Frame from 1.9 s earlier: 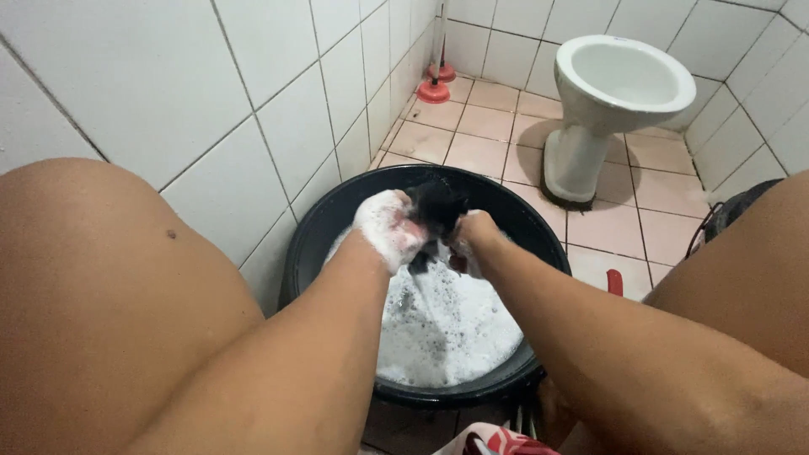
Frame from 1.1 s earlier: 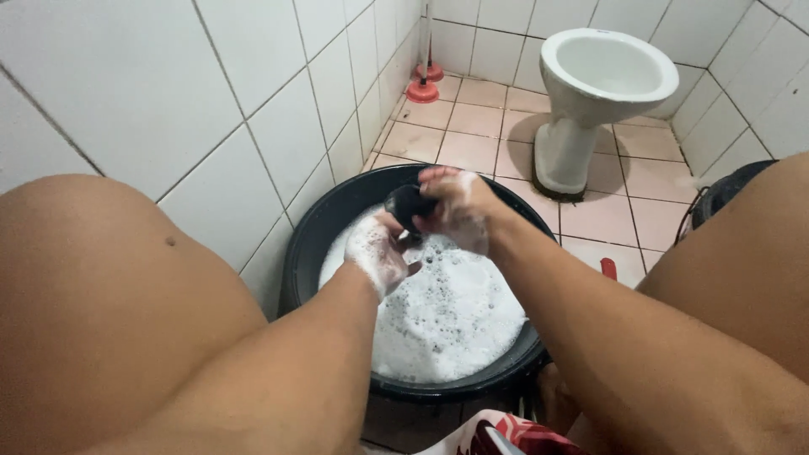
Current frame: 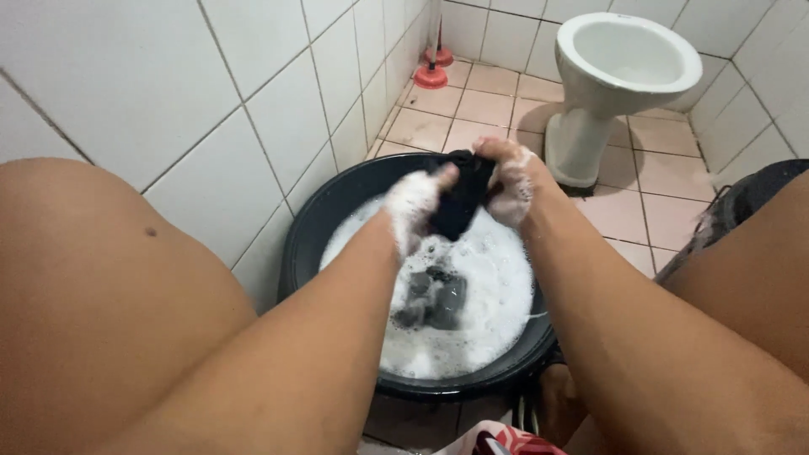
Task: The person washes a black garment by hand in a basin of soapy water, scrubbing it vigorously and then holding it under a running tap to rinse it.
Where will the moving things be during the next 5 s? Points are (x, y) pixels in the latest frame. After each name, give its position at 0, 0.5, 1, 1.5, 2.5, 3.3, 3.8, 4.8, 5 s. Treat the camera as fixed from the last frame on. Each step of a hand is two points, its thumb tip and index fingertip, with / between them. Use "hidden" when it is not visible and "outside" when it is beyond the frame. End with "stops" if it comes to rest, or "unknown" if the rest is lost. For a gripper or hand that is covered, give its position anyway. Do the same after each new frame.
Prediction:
black garment: (463, 192) (446, 195) (426, 227) (392, 241) (616, 202) outside outside outside outside
left hand: (447, 162)/(457, 177) (412, 146)/(413, 152) (427, 208)/(435, 215) (383, 188)/(400, 192) (631, 144)/(632, 148) outside outside outside outside
right hand: (477, 149)/(481, 140) (477, 164)/(485, 161) (436, 182)/(438, 189) (387, 212)/(398, 216) (713, 135)/(718, 146) outside outside outside outside

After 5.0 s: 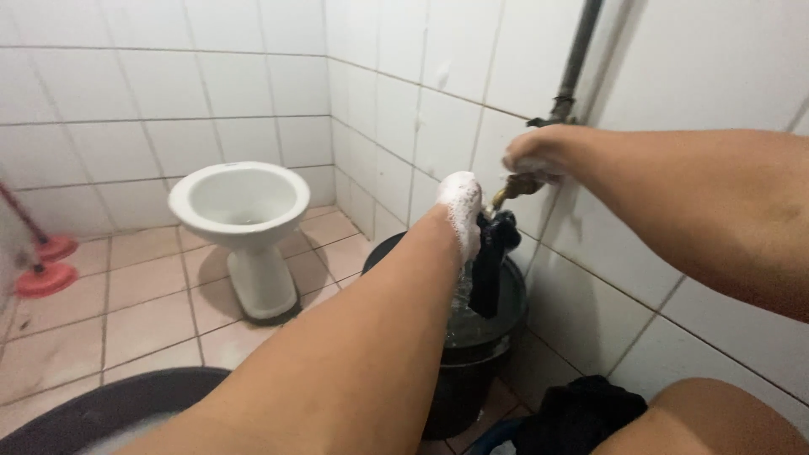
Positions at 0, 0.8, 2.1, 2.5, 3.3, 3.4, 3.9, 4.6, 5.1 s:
black garment: (492, 255) (365, 281) outside outside outside outside outside outside outside
brass tap handle: (520, 167) (485, 182) hidden hidden hidden hidden hidden hidden hidden
left hand: (474, 202)/(480, 205) (350, 221)/(345, 222) outside outside outside outside outside outside outside
right hand: (509, 164)/(517, 172) (456, 195)/(453, 224) outside outside outside outside outside outside outside

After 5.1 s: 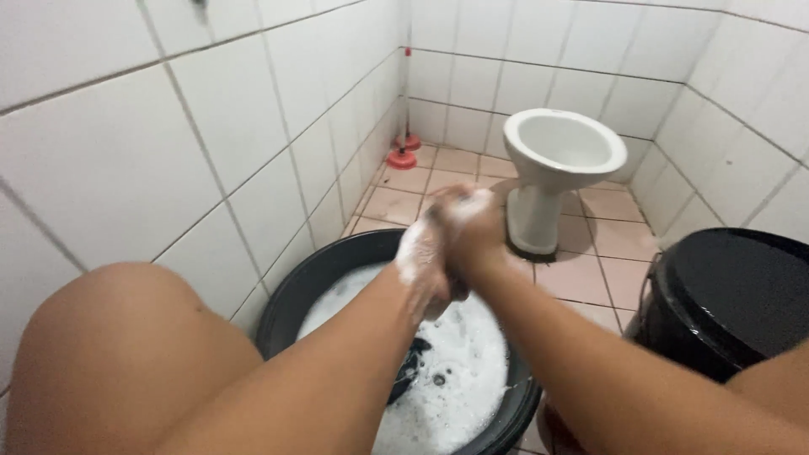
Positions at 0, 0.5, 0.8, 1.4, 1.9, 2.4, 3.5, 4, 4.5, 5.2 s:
black garment: (442, 240) (460, 246) (458, 223) (469, 240) (421, 280) (367, 286) (429, 309) (413, 333) (388, 296) (412, 303)
left hand: (458, 212)/(472, 215) (451, 213)/(466, 218) (421, 208)/(438, 211) (470, 196)/(487, 210) (431, 226)/(458, 239) (385, 264)/(427, 272) (393, 272)/(410, 279) (391, 293)/(407, 298) (347, 274)/(367, 270) (380, 274)/(379, 291)
right hand: (438, 195)/(425, 205) (459, 196)/(453, 206) (507, 203)/(504, 216) (449, 197)/(440, 215) (430, 239)/(426, 240) (402, 283)/(400, 277) (442, 291)/(437, 291) (450, 338)/(431, 376) (441, 286)/(455, 302) (454, 308)/(461, 310)

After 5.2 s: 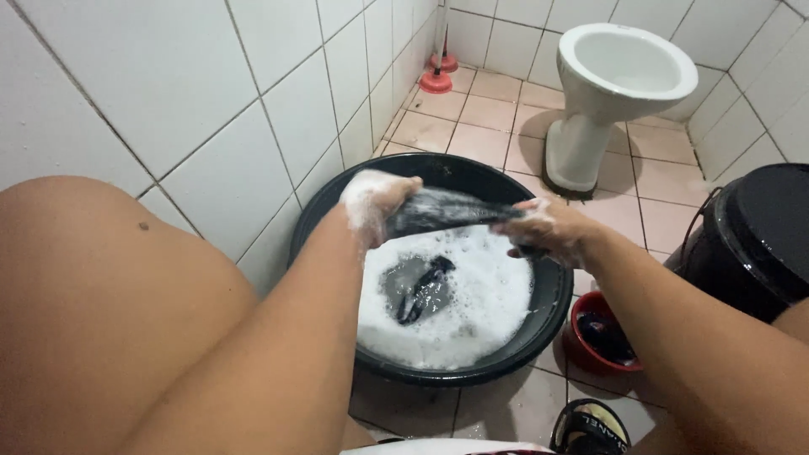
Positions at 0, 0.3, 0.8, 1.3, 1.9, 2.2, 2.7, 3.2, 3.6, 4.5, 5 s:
black garment: (449, 211) (453, 195) (484, 195) (437, 174) (414, 143) (483, 183) (443, 173) (424, 152) (477, 176) (458, 148) (470, 151)
left hand: (418, 179)/(416, 197) (394, 190)/(401, 206) (478, 149)/(480, 154) (417, 148)/(425, 142) (447, 135)/(460, 137) (469, 138)/(473, 149) (405, 141)/(418, 144) (431, 123)/(455, 127) (479, 139)/(476, 165) (448, 123)/(466, 122) (476, 109)/(477, 128)
right hand: (492, 217)/(498, 221) (495, 141)/(488, 157) (494, 163)/(505, 156) (423, 136)/(430, 140) (396, 154)/(398, 143) (486, 131)/(513, 133) (436, 135)/(434, 146) (425, 144)/(423, 125) (488, 127)/(498, 138) (495, 63)/(489, 69) (486, 95)/(498, 118)

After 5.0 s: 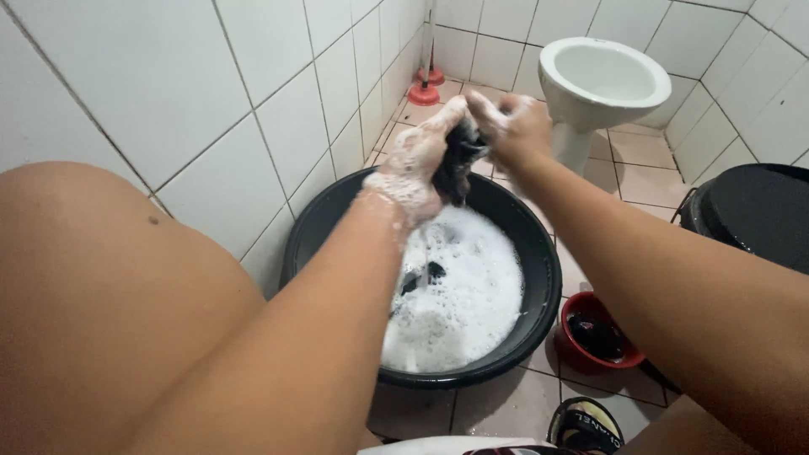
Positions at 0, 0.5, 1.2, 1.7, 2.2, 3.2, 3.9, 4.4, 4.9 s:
black garment: (459, 158) (451, 213) (420, 188) (425, 202) (429, 172) (468, 210) (481, 210) (490, 210) (467, 176)
left hand: (463, 118)/(465, 136) (452, 210)/(453, 190) (435, 152)/(437, 155) (424, 150)/(431, 161) (388, 137)/(395, 144) (462, 123)/(463, 156) (410, 109)/(430, 123) (467, 114)/(480, 141) (402, 121)/(414, 132)
right hand: (473, 105)/(485, 126) (481, 217)/(476, 194) (434, 178)/(431, 168) (431, 184)/(424, 173) (477, 173)/(466, 177) (464, 113)/(475, 115) (413, 88)/(421, 98) (462, 80)/(469, 83) (493, 158)/(491, 159)

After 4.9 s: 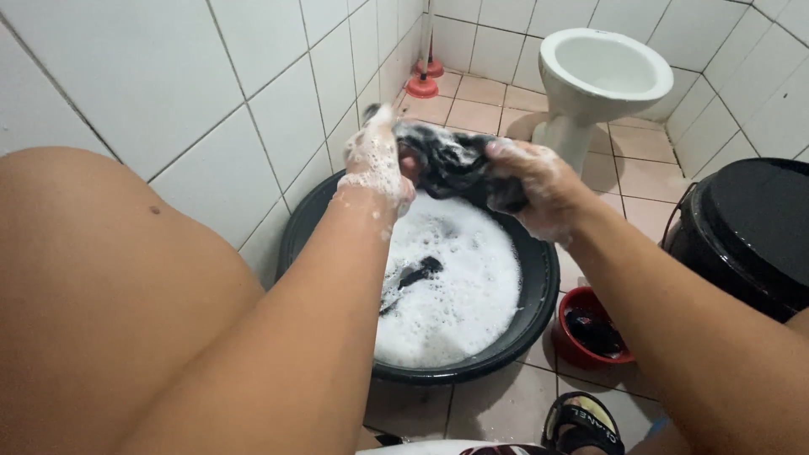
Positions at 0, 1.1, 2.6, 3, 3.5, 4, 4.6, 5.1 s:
black garment: (458, 167) (470, 179) (471, 160) (445, 147) (441, 169) (480, 177) (465, 168) (459, 180)
left hand: (391, 111)/(405, 123) (487, 156)/(474, 180) (451, 134)/(448, 146) (402, 137)/(415, 134) (443, 132)/(448, 129) (489, 148)/(485, 149) (471, 127)/(468, 119) (469, 135)/(476, 119)
right hand: (484, 148)/(481, 150) (468, 118)/(492, 139) (496, 121)/(506, 126) (463, 91)/(472, 112) (449, 101)/(451, 107) (503, 69)/(474, 117) (499, 101)/(489, 110) (484, 132)/(476, 128)

